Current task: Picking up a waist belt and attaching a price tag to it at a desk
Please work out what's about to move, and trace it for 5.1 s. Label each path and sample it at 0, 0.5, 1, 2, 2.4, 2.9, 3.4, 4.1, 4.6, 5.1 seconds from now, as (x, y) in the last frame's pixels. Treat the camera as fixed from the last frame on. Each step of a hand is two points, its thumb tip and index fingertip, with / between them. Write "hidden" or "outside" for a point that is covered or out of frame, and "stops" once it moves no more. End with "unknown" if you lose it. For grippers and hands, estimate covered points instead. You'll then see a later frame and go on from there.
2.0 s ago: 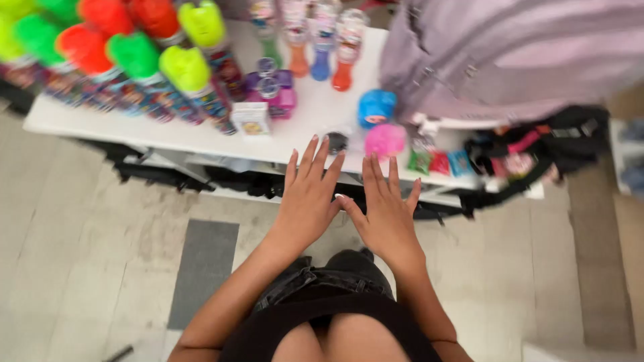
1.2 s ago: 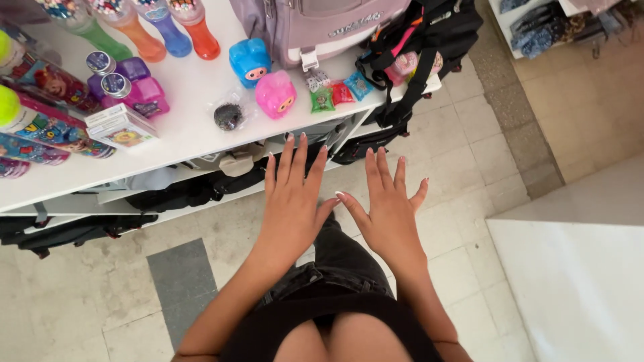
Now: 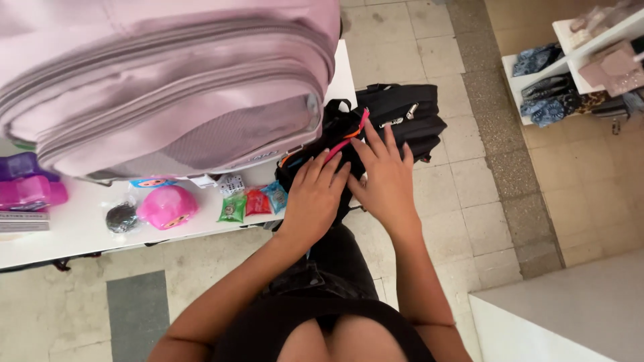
black waist belt with orange zipper: (320, 141) (312, 153) (307, 155) (364, 118) (428, 137) (509, 202) (574, 231) outside outside outside
left hand: (343, 181)/(349, 160) (347, 167)/(346, 138) (300, 170)/(290, 162) (358, 163)/(347, 146) (437, 163)/(425, 139) (576, 212)/(578, 175) outside outside outside outside
right hand: (349, 177)/(352, 143) (347, 151)/(326, 121) (333, 145)/(327, 129) (405, 83)/(401, 78) (483, 114)/(482, 115) (594, 198)/(605, 209) (631, 272)/outside outside outside outside

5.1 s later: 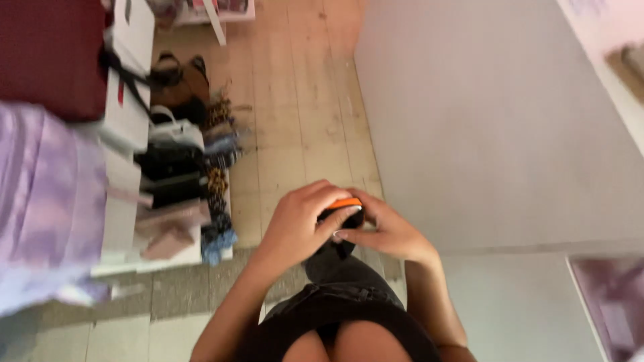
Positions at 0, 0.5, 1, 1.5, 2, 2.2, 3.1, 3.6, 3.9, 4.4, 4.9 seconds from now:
black waist belt with orange zipper: (344, 211) (329, 18) outside outside outside outside outside outside outside outside outside
left hand: (354, 210)/(355, 201) outside outside outside outside outside outside outside outside outside outside
right hand: (340, 235)/(331, 197) outside outside outside outside outside outside outside outside outside outside

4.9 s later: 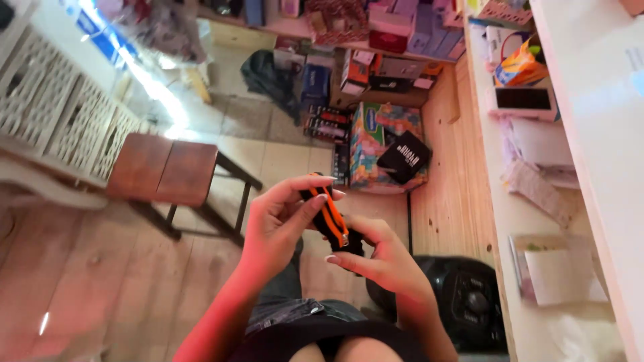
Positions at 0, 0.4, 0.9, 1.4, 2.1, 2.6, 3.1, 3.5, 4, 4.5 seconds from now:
black waist belt with orange zipper: (332, 218) (325, 90) (354, 13) outside outside outside outside outside hidden hidden
left hand: (326, 198)/(332, 178) (322, 16)/outside outside outside outside outside outside outside (349, 32)/(385, 31) (344, 136)/(378, 157)
right hand: (323, 256)/(330, 241) (332, 64)/(336, 55) outside outside outside outside outside outside (349, 27)/(370, 53) (348, 133)/(356, 174)

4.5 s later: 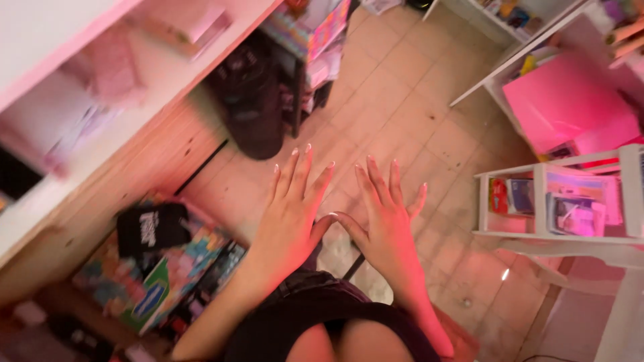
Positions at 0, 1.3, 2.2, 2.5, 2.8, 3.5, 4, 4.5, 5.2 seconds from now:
colorful patterned cardboard supply box: (307, 22) (307, 22) (315, 25) (324, 25) (328, 24) (334, 28) (337, 30) (333, 18) (320, 3)
left hand: (335, 217)/(332, 166) outside (321, 36)/(323, 30) (339, 34)/(339, 29) (346, 34)/(346, 31) (356, 50)/(350, 47) (365, 56)/(359, 53) (352, 44)/(347, 38) (340, 41)/(329, 8)
right hand: (329, 218)/(358, 168) outside (341, 23)/(339, 3) (348, 27)/(353, 8) (355, 31)/(361, 12) (363, 29)/(372, 19) (371, 35)/(380, 24) (361, 23)/(369, 12) (332, 8)/outside

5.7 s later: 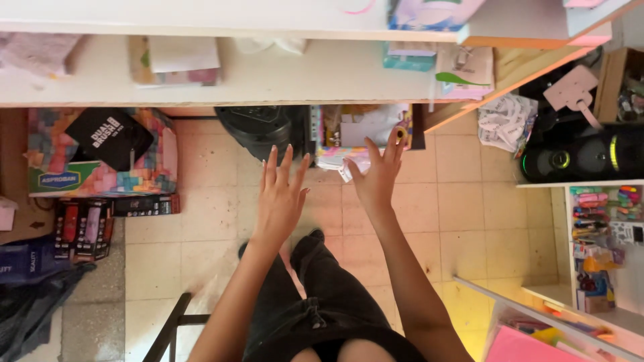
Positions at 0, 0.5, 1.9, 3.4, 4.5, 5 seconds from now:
left hand: (305, 191)/(309, 156) (127, 295)/(102, 263) outside outside outside outside
right hand: (346, 163)/(365, 141) (161, 300)/(160, 236) outside outside outside outside

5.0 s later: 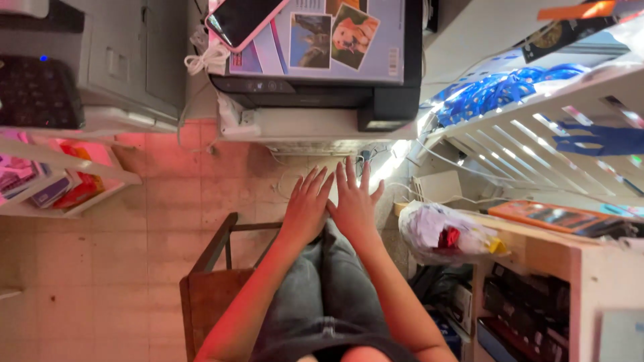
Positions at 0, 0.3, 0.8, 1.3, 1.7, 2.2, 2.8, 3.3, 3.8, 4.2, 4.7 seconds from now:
white woven plastic drawer: (314, 146) (314, 148) (314, 152) (314, 157) (316, 159) (316, 159) (316, 159) (316, 159) (316, 158) (313, 150) (312, 136)
clear plastic bag of tag fasteners: hidden hidden hidden (312, 148) (312, 148) (313, 151) (305, 151) (308, 163) (300, 179) (296, 162) (299, 155)
left hand: (326, 210)/(333, 175) (311, 173)/(316, 140) (309, 164)/(312, 145) (304, 176)/(310, 156) (311, 167)/(307, 161) (304, 164)/(301, 161) (311, 155)/(285, 143) (306, 165)/(304, 169) (299, 187)/(295, 174) (298, 175)/(289, 161) (303, 169)/(295, 159)
right hand: (329, 203)/(340, 166) (318, 171)/(321, 138) (317, 163)/(328, 137) (321, 179)/(324, 156) (323, 183)/(326, 175) (319, 172)/(327, 142) (311, 171)/(317, 150) (309, 181)/(330, 151) (324, 179)/(322, 179) (321, 164)/(320, 161) (332, 149)/(329, 143)

